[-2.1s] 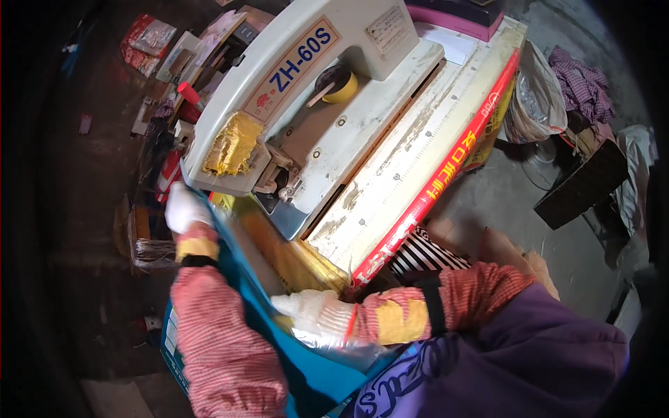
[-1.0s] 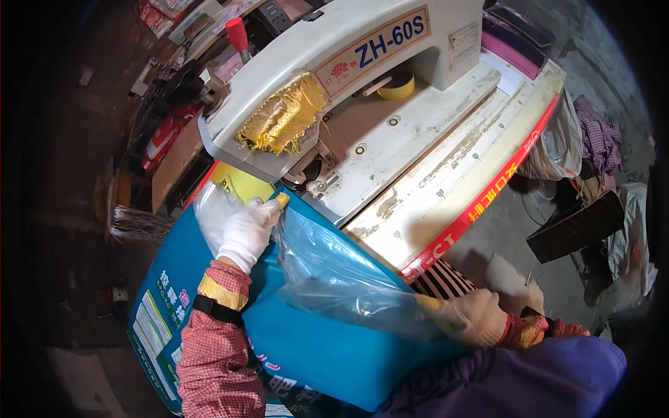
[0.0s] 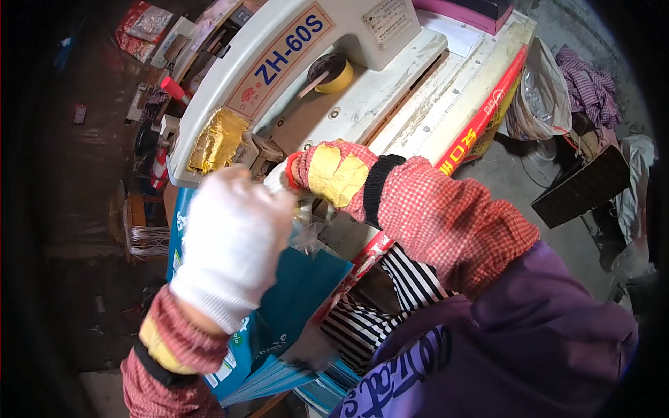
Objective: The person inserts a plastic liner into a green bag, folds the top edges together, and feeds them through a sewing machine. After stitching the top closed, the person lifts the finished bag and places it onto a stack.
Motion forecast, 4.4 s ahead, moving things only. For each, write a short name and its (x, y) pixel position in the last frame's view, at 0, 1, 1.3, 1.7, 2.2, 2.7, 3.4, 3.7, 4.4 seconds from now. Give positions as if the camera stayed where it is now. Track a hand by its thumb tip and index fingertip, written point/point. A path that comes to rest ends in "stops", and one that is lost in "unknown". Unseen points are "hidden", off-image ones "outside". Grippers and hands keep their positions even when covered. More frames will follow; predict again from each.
teal printed fertilizer bag with clear liner: (277, 293) (215, 275) (207, 254) (200, 272) (204, 251) (214, 262) (230, 231) (208, 257) (165, 266)
left hand: (275, 220)/(267, 210) (350, 364)/(343, 364) (319, 335)/(308, 331) (278, 364)/(269, 363) (194, 304)/(186, 300) (226, 314)/(204, 304) (237, 296)/(242, 270) (313, 358)/(308, 355) (263, 275)/(261, 274)
right hand: (286, 223)/(287, 216) (291, 232)/(301, 230) (284, 236)/(294, 234) (286, 249)/(290, 238) (294, 211)/(280, 220) (300, 220)/(290, 227) (300, 247)/(284, 256) (290, 236)/(296, 235) (280, 246)/(261, 219)

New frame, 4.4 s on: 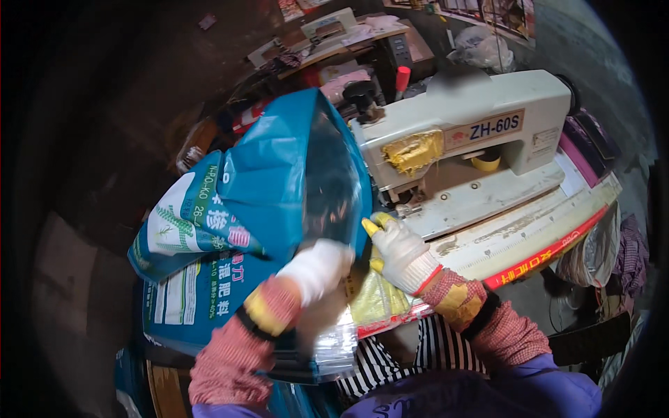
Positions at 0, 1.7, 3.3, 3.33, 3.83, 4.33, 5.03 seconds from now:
teal printed fertilizer bag with clear liner: (251, 199) (213, 311) (212, 320) (212, 322) (211, 334) (212, 401) (278, 403)
left hand: (338, 269)/(336, 267) (293, 371)/(296, 364) (261, 398)/(259, 394) (262, 402)/(257, 398) (243, 415)/outside outside outside
right hand: (376, 255)/(374, 224) (309, 266)/(310, 262) (319, 215)/(305, 205) (321, 218)/(305, 205) (313, 252)/(301, 242) (266, 355)/(250, 338) (335, 345)/(338, 343)

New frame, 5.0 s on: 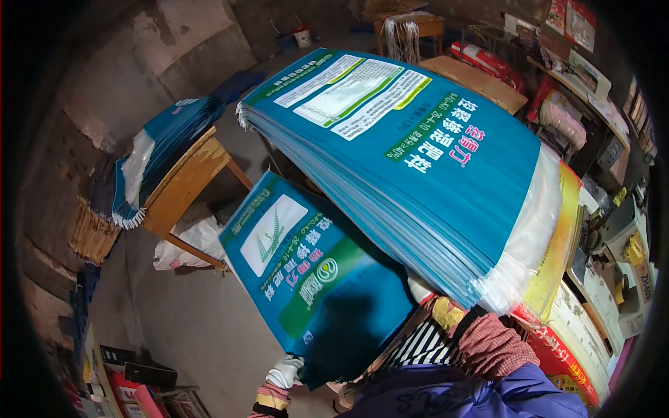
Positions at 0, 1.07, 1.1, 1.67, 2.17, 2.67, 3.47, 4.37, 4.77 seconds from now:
teal printed fertilizer bag with clear liner: (311, 274) (337, 276) (347, 272) (394, 319) (394, 319) (394, 319) hidden hidden hidden
teal printed fertilizer bag with clear liner: (418, 131) (418, 131) (418, 131) (443, 138) (424, 142) (420, 140) (408, 163) (388, 174) (441, 183)
left hand: (304, 369)/(304, 364) (313, 306)/(308, 294) (327, 296)/(324, 283) (521, 249)/(522, 245) (523, 257)/(518, 248) (498, 172)/(489, 173) (487, 324)/(506, 316) (569, 113)/(562, 111) (621, 128)/(618, 124)
right hand: (413, 280)/(416, 281) (424, 310)/(421, 305) (422, 310)/(419, 305) (538, 287)/(522, 284) (526, 238)/(519, 243) (539, 242)/(542, 230) (563, 174)/(547, 175) (484, 201)/(472, 212) (424, 314)/(425, 296)

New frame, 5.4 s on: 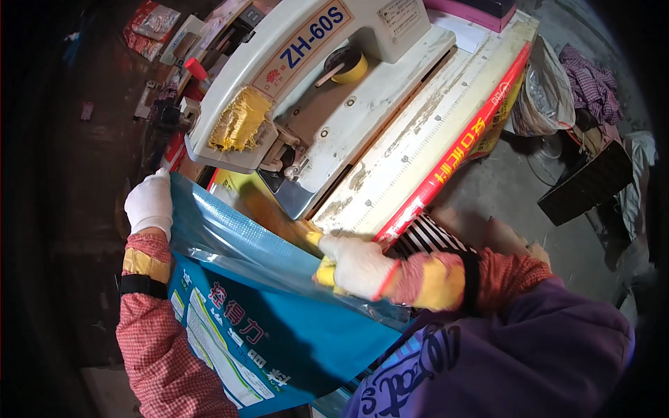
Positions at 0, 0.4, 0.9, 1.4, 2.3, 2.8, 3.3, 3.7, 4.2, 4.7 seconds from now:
teal printed fertilizer bag with clear liner: (261, 319) (263, 320) (315, 280) (302, 281) (261, 256) (242, 220) (237, 236) (246, 217) (227, 251) (227, 270)
left hand: (157, 183)/(159, 179) (159, 185)/(158, 185) (253, 184)/(255, 172) (260, 183)/(260, 175) (218, 176)/(216, 169) (359, 259)/(333, 214) (321, 308)/(337, 289) (307, 278)/(309, 274) (291, 366)/(208, 354) (323, 383)/(317, 379)
right hand: (315, 276)/(314, 258) (292, 292)/(285, 285) (396, 257)/(392, 254) (392, 268)/(395, 259) (309, 194)/(305, 190) (276, 198)/(271, 198) (281, 192)/(271, 192) (291, 188)/(279, 189) (297, 195)/(280, 197) (283, 276)/(289, 265)

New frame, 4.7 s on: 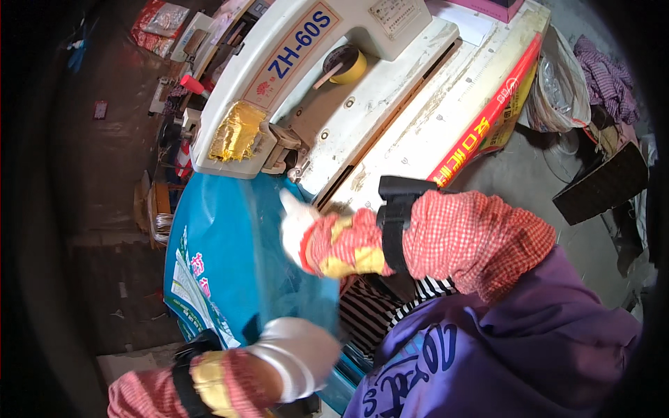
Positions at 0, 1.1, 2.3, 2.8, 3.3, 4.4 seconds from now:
teal printed fertilizer bag with clear liner: (235, 261) (230, 236) (219, 200) (219, 236) (230, 238) (176, 292)
left hand: (313, 373)/(309, 369) (333, 328)/(302, 316) (281, 289)/(263, 286) (336, 306)/(330, 299) (310, 346)/(303, 343) (179, 354)/(151, 349)
right hand: (290, 267)/(298, 255) (317, 196)/(310, 204) (308, 198)/(308, 211) (326, 215)/(313, 222) (303, 227)/(306, 216) (243, 276)/(232, 268)

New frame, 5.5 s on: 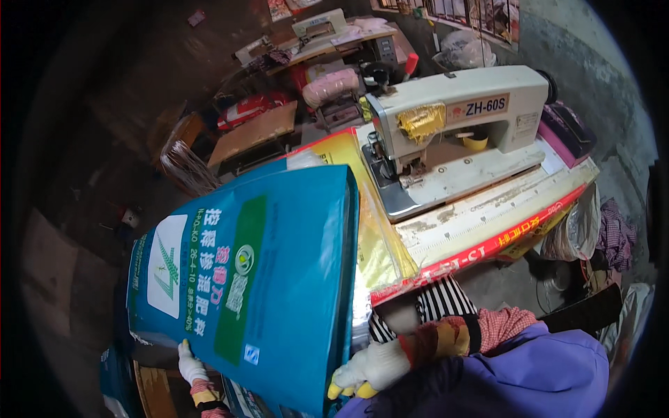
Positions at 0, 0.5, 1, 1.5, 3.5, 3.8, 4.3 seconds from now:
teal printed fertilizer bag with clear liner: (240, 272) (236, 284) (231, 295) (225, 296) (268, 402) (268, 395) (259, 388)
left hand: (186, 348)/(183, 340) (296, 374)/(267, 377) (314, 389)/(303, 382) (320, 380)/(314, 371) outside outside (278, 398)/(277, 402)
right hand: (357, 382)/(339, 382) (333, 247)/(330, 246) (360, 197)/(351, 199) (329, 207)/(322, 204) (305, 337)/(307, 332) (306, 335)/(309, 331) (340, 379)/(328, 372)

